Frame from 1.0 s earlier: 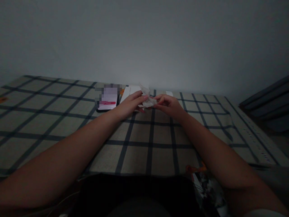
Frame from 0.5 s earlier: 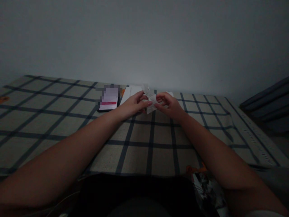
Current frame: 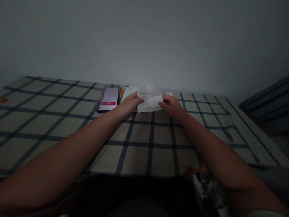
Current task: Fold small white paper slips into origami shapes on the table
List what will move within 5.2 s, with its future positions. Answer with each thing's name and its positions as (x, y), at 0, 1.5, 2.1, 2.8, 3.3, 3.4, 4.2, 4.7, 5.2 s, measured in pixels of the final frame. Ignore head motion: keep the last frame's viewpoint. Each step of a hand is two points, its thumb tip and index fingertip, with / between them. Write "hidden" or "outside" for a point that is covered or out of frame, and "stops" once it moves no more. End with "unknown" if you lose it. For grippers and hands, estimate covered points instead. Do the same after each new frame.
small white printed paper slip: (150, 101) (154, 94) (151, 94) (152, 93) (152, 93) (152, 95) (151, 103) stops
left hand: (144, 102)/(149, 95) (150, 98)/(152, 95) (149, 99)/(147, 96) (147, 96)/(145, 94) (147, 95)/(144, 96) (148, 97)/(145, 99) (152, 106)/(151, 103) (153, 108)/(153, 104) (152, 105)/(151, 97)
right hand: (159, 102)/(161, 105) (159, 97)/(161, 102) (158, 98)/(158, 102) (158, 98)/(158, 97) (159, 97)/(160, 100) (158, 98)/(160, 102) (155, 104)/(153, 103) (154, 104)/(154, 103) (154, 103)/(155, 102)

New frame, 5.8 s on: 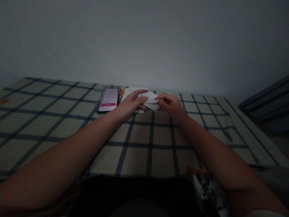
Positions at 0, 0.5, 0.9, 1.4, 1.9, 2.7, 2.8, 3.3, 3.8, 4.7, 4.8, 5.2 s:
small white printed paper slip: (151, 101) (152, 101) (151, 101) (152, 98) (152, 102) (153, 102) (153, 100) (153, 104) (154, 105) stops
left hand: (149, 99)/(148, 92) (149, 101)/(149, 93) (149, 100)/(149, 90) (149, 100)/(148, 93) (150, 101)/(150, 99) (150, 104)/(147, 99) (150, 103)/(147, 99) (151, 106)/(150, 100) (151, 108)/(151, 105) (151, 107)/(150, 109) (151, 105)/(149, 108) (150, 105)/(149, 109)
right hand: (156, 103)/(155, 101) (156, 105)/(155, 103) (156, 104)/(155, 102) (158, 100)/(159, 97) (157, 100)/(159, 99) (161, 98)/(160, 104) (162, 97)/(160, 103) (157, 104)/(156, 104) (157, 103)/(157, 104) (156, 106)/(156, 105) (156, 105)/(156, 105) (158, 101)/(158, 104)

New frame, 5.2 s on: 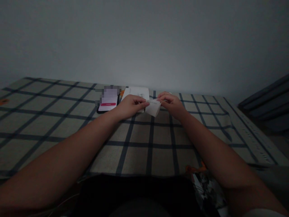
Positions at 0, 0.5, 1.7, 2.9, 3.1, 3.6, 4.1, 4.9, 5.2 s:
small white printed paper slip: (154, 107) (155, 110) (156, 111) (151, 101) (148, 105) (151, 111) (148, 108) (149, 107) (148, 105)
left hand: (150, 105)/(149, 108) (152, 107)/(151, 110) (153, 109)/(154, 111) (148, 103)/(146, 102) (146, 98)/(146, 100) (152, 107)/(152, 105) (149, 102)/(147, 103) (150, 107)/(147, 107) (150, 108)/(148, 107)
right hand: (158, 101)/(158, 104) (157, 110)/(154, 110) (154, 112)/(152, 111) (158, 101)/(158, 101) (155, 105)/(155, 105) (153, 107)/(153, 107) (154, 106)/(154, 105) (155, 104)/(155, 105) (153, 110)/(154, 110)

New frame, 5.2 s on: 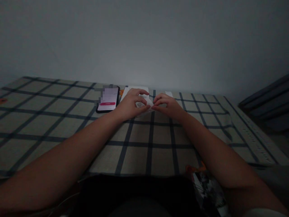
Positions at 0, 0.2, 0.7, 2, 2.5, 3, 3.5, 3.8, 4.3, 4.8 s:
small white printed paper slip: (147, 105) (147, 106) (147, 106) (147, 108) (147, 108) (148, 106) (150, 104) (151, 107) (150, 109) (150, 110)
left hand: (150, 107)/(147, 106) (149, 105)/(148, 105) (149, 105)/(148, 106) (149, 111)/(149, 108) (150, 109)/(150, 102) (151, 104)/(150, 101) (148, 103)/(150, 98) (151, 105)/(148, 104) stops
right hand: (153, 109)/(154, 109) (153, 109)/(155, 110) (152, 109)/(155, 110) (153, 109)/(154, 109) (153, 108)/(153, 105) (154, 104)/(155, 105) (156, 102)/(158, 103) (154, 104)/(155, 104) (153, 106)/(154, 107) (152, 108)/(153, 108)

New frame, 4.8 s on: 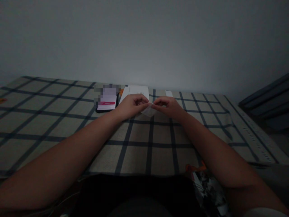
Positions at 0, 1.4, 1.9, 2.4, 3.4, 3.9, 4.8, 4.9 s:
small white printed paper slip: (150, 110) (154, 101) (154, 101) (152, 100) (151, 101) (152, 100) (152, 106) (152, 106)
left hand: (150, 104)/(148, 105) (152, 107)/(146, 112) (151, 107)/(145, 112) (150, 108)/(147, 111) (148, 108)/(145, 113) (148, 104)/(144, 109) (151, 105)/(148, 106) (150, 105)/(148, 106)

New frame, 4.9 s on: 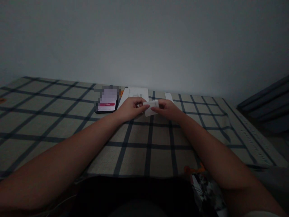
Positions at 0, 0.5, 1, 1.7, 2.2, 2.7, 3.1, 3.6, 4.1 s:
small white printed paper slip: (151, 108) (149, 102) (150, 108) (149, 110) (149, 107) (148, 104) (149, 105) (149, 103) (147, 107)
left hand: (150, 107)/(147, 108) (148, 100)/(143, 104) (151, 106)/(147, 109) (150, 105)/(147, 110) (150, 106)/(148, 109) (147, 102)/(148, 104) (148, 100)/(149, 105) (151, 107)/(150, 107) (151, 107)/(149, 108)
right hand: (151, 109)/(151, 109) (153, 107)/(157, 111) (154, 105)/(157, 110) (154, 106)/(156, 112) (154, 105)/(156, 112) (153, 110)/(151, 96) (152, 111)/(148, 102) (156, 104)/(154, 108) (152, 108)/(151, 106)

